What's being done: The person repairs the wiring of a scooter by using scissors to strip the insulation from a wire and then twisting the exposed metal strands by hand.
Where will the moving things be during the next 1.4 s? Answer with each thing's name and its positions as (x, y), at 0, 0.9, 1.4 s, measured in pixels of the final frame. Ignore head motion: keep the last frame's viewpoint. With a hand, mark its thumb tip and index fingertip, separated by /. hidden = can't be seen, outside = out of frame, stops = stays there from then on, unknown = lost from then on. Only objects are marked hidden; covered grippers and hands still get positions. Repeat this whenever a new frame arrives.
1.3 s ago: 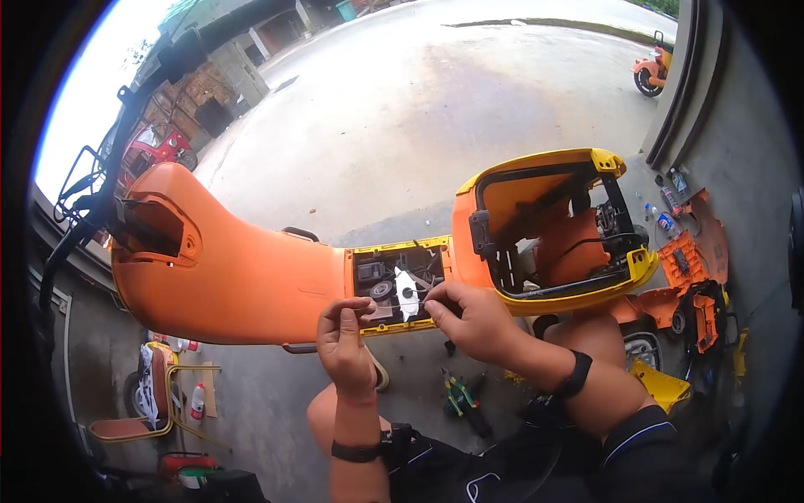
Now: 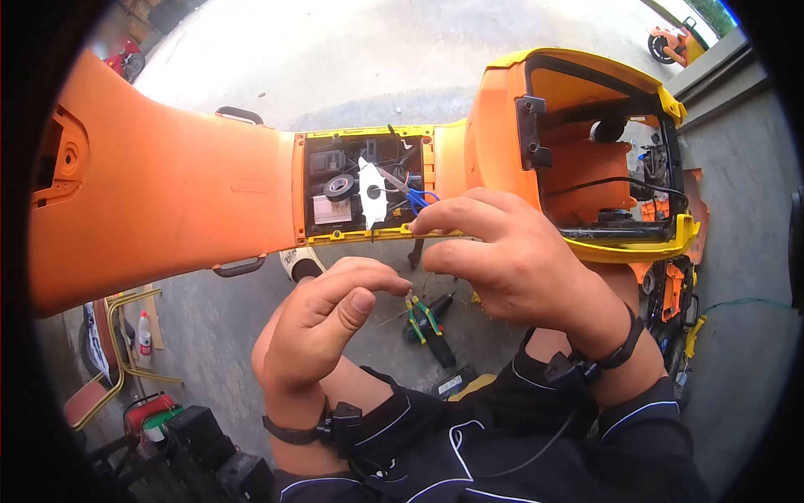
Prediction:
left hand: (370, 294)/(399, 284) (425, 288)/(432, 283) (401, 282)/(405, 274)
right hand: (461, 263)/(443, 261) (460, 223)/(456, 215) (409, 274)/(406, 268)

